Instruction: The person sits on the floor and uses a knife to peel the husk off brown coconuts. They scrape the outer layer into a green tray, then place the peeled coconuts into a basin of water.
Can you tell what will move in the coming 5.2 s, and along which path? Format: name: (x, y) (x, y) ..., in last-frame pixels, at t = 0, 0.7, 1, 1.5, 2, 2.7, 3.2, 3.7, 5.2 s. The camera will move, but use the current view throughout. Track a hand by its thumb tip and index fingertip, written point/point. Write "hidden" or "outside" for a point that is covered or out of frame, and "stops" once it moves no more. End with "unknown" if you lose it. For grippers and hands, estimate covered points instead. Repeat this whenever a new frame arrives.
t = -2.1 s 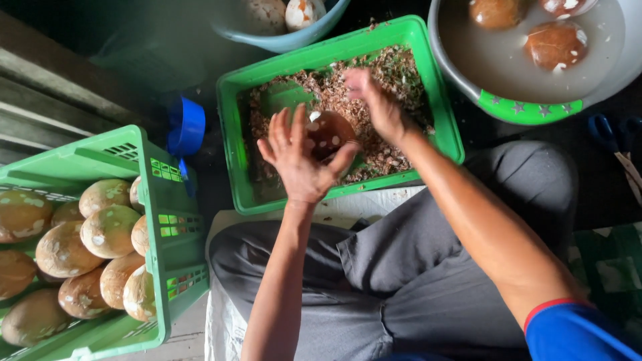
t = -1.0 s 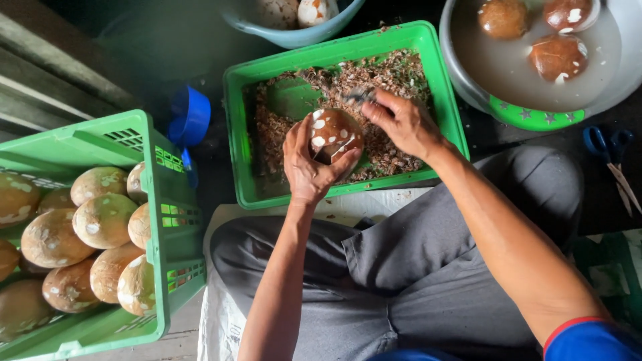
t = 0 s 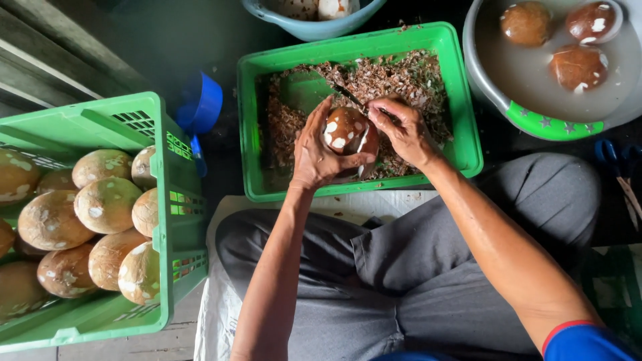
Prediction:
dark peeling knife: (357, 102) (310, 131) (309, 130) (347, 100) (309, 132) (327, 125) (349, 111) (335, 132) (331, 102)
left hand: (372, 161)/(330, 94) (369, 151)/(337, 106) (372, 141)/(341, 106) (372, 164)/(331, 100) (358, 143)/(331, 102) (372, 154)/(336, 107) (382, 150)/(336, 96) (377, 146)/(337, 100) (368, 145)/(342, 109)
right hand: (369, 115)/(366, 108) (327, 128)/(327, 127) (326, 126)/(330, 127) (357, 107)/(352, 102) (329, 129)/(322, 126) (344, 124)/(336, 122) (357, 121)/(355, 117) (346, 134)/(344, 127) (342, 102)/(338, 100)

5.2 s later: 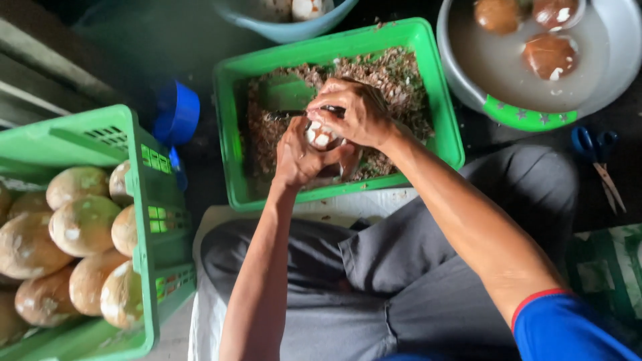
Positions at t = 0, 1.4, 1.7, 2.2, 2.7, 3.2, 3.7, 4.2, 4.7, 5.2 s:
brown coconut with white patches: (324, 138) (333, 143) (335, 143) (331, 140) (330, 145) (336, 138) (332, 138) (339, 138) (334, 140) (334, 141)
dark peeling knife: (304, 112) (343, 107) (323, 105) (325, 111) (334, 107) (341, 103) (336, 112) (349, 107) (326, 110) (350, 102)
left hand: (345, 153)/(317, 117) (354, 162)/(312, 100) (356, 158)/(325, 115) (356, 154)/(322, 119) (352, 160)/(322, 130) (358, 155)/(316, 101) (355, 153)/(324, 113) (362, 155)/(320, 107) (362, 153)/(322, 119) (353, 159)/(322, 110)
right hand: (314, 112)/(311, 110) (342, 115)/(345, 114) (330, 109)/(331, 108) (333, 120)/(330, 123) (319, 127)/(312, 120) (342, 116)/(345, 113) (346, 118)/(342, 116) (355, 113)/(353, 113) (333, 120)/(330, 123) (350, 113)/(349, 117)

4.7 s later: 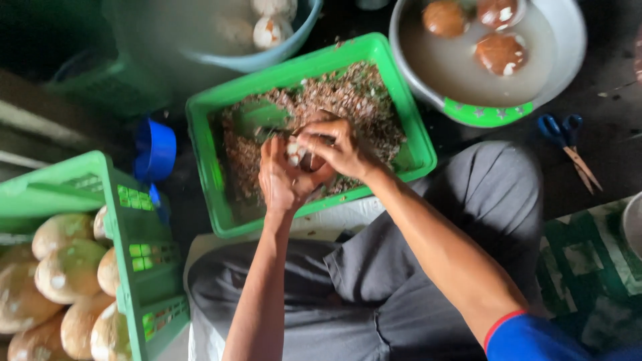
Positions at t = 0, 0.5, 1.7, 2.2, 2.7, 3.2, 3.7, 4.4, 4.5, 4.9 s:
dark peeling knife: (291, 132) (316, 121) (294, 138) (311, 130) (324, 124) (309, 138) (292, 131) (309, 123) (314, 119) (278, 144)
left hand: (334, 168)/(291, 140) (323, 176)/(289, 131) (330, 169)/(294, 133) (337, 171)/(290, 129) (335, 176)/(294, 133) (327, 182)/(285, 128) (328, 174)/(286, 133) (327, 177)/(282, 129) (331, 178)/(282, 124) (323, 166)/(281, 130)
right hand: (298, 141)/(297, 144) (317, 131)/(318, 134) (309, 147)/(307, 138) (314, 136)/(312, 133) (320, 145)/(321, 136) (317, 148)/(314, 148) (299, 136)/(299, 139) (319, 125)/(314, 124) (325, 134)/(316, 128) (287, 146)/(287, 144)

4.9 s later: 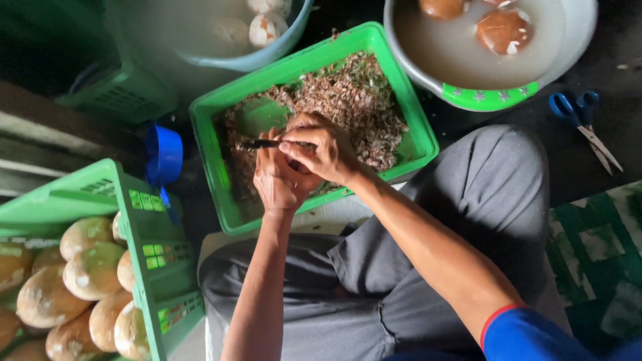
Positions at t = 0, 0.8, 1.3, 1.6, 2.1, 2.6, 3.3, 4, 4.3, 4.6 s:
dark peeling knife: (273, 144) (318, 118) (292, 131) (303, 122) (286, 130) (299, 137) (321, 115) (320, 126) (329, 122) (297, 128)
left hand: (321, 162)/(277, 130) (326, 168)/(274, 118) (322, 175)/(281, 128) (325, 175)/(289, 137) (326, 169)/(280, 134) (325, 166)/(277, 128) (322, 170)/(274, 125) (316, 174)/(276, 127) (324, 187)/(286, 120) (320, 175)/(292, 131)
right hand: (282, 146)/(282, 144) (324, 127)/(322, 128) (297, 141)/(299, 137) (302, 126)/(303, 124) (293, 136)/(295, 143) (301, 141)/(298, 142) (322, 120)/(321, 118) (320, 131)/(317, 131) (331, 132)/(325, 130) (304, 132)/(303, 134)

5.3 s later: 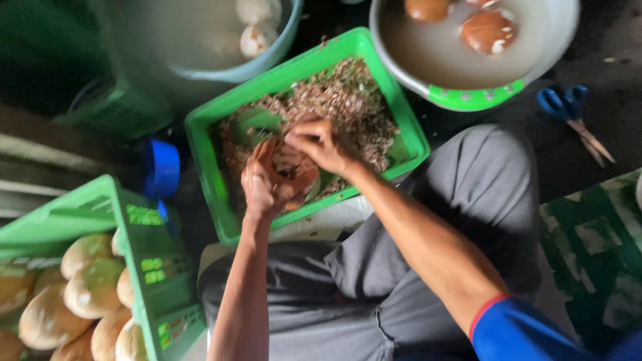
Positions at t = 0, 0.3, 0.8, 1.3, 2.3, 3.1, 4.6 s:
dark peeling knife: (279, 133) (274, 141) (293, 131) (290, 135) (298, 131) (270, 143) (299, 129)
left hand: (312, 177)/(282, 145) (306, 175)/(282, 157) (312, 175)/(285, 142) (312, 185)/(283, 150) (311, 177)/(278, 133) (291, 164)/(276, 138) (297, 181)/(274, 132)
right hand: (282, 137)/(285, 142) (281, 145)/(283, 144) (295, 134)/(296, 136) (292, 140)/(294, 138) (303, 137)/(302, 129) (273, 150)/(277, 147) (307, 135)/(301, 139)

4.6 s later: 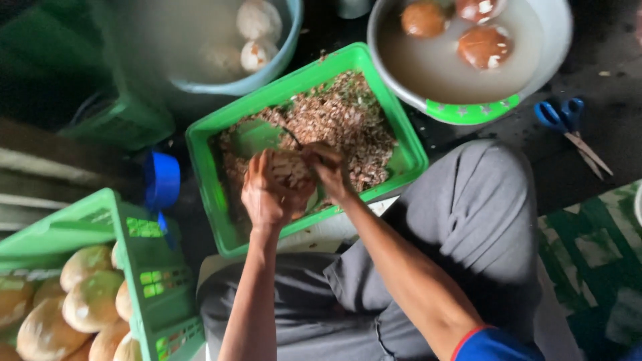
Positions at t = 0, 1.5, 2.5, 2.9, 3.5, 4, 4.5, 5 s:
brown coconut with white patches: (289, 176) (279, 186) (279, 183) (277, 189) (282, 179) (288, 181) stops
dark peeling knife: (298, 144) (250, 176) (242, 173) (235, 183) (233, 173) (295, 132) (272, 150) (263, 152)
left hand: (296, 195)/(274, 147) (303, 193)/(257, 164) (297, 179)/(252, 158) (302, 187)/(249, 162) (302, 181)/(265, 166) (306, 185)/(250, 147) (312, 185)/(270, 160) (308, 181)/(267, 158)
right hand: (306, 150)/(300, 154) (261, 176)/(259, 177) (256, 174)/(253, 173) (242, 178)/(245, 178) (246, 168)/(249, 168) (297, 138)/(299, 143) (280, 153)/(282, 152) (273, 159)/(275, 155)

